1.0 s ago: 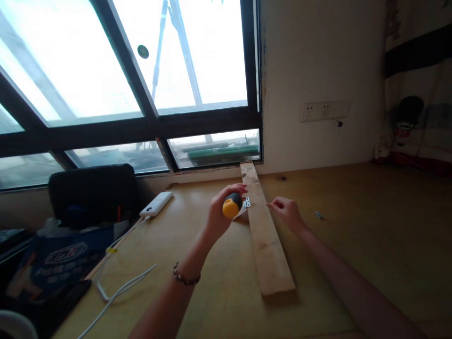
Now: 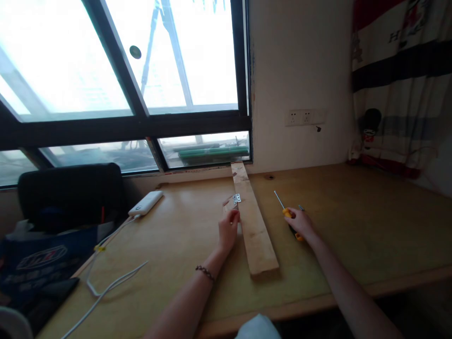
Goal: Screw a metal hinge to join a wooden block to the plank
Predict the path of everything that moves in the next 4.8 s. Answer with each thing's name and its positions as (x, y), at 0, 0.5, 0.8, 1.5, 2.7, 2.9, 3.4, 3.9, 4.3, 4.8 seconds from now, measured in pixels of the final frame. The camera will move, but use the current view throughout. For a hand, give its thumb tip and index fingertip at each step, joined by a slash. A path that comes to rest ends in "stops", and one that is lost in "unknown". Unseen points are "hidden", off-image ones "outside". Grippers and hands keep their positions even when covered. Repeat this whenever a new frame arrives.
small dark screw: hidden hidden hidden hidden (309, 198) (307, 198) (307, 195) (298, 198) (298, 200) (306, 198)
left hand: (238, 215)/(240, 214) (235, 212)/(234, 214) (235, 212)/(235, 214) (235, 213)/(233, 208) (230, 212)/(229, 208) stops
right hand: (286, 217)/(285, 210) (289, 221)/(287, 214) (287, 219)/(288, 213) (302, 210)/(301, 209) (314, 200)/(311, 191) (312, 202)/(309, 193) (311, 202)/(307, 195) (308, 203)/(301, 197) (303, 204)/(296, 201) (306, 201)/(305, 197)

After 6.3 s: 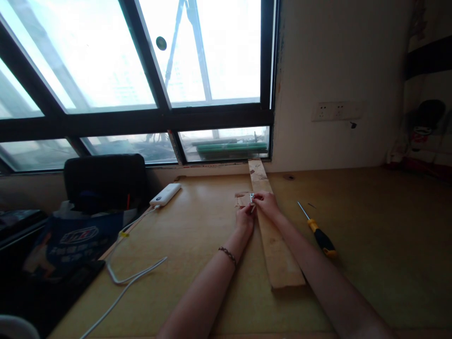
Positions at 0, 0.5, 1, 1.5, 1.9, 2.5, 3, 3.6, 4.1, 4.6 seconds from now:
small dark screw: (311, 205) (311, 205) (312, 205) (312, 205) (312, 205) (313, 202) (300, 198) (256, 198) (255, 198) hidden
right hand: (254, 199)/(251, 197) (254, 201)/(252, 200) (296, 189)/(295, 188) (314, 205)/(313, 205) (313, 205)/(309, 202) (315, 199)/(314, 196) (305, 195)/(304, 195) (255, 196)/(257, 198) (255, 199)/(258, 200) (253, 207)/(254, 186)

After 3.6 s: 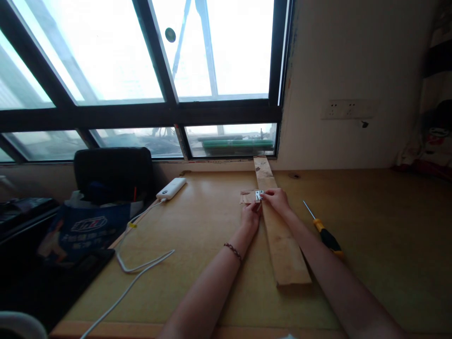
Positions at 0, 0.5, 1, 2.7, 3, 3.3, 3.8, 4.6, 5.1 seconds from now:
yellow and black screwdriver: (323, 231) (323, 231) (323, 231) (323, 231) (323, 231) (319, 231) (250, 154) (237, 165) (242, 164)
left hand: (257, 201)/(255, 197) (257, 201)/(255, 197) (256, 201)/(255, 199) (338, 237)/(351, 240) (354, 243)/(352, 247) (321, 226)/(321, 230) (267, 162)/(263, 155) (251, 170)/(247, 170) (257, 170)/(250, 170)
right hand: (261, 194)/(262, 195) (261, 196)/(263, 197) (258, 204)/(260, 183) unknown

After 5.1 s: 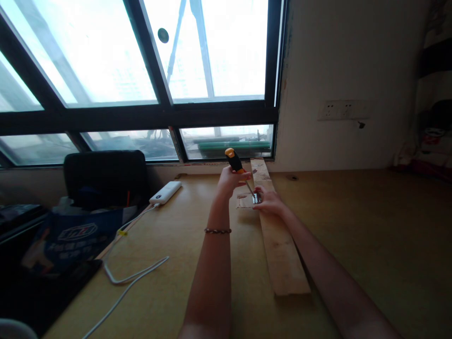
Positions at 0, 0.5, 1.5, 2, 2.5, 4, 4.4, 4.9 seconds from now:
yellow and black screwdriver: (237, 167) (245, 167) stops

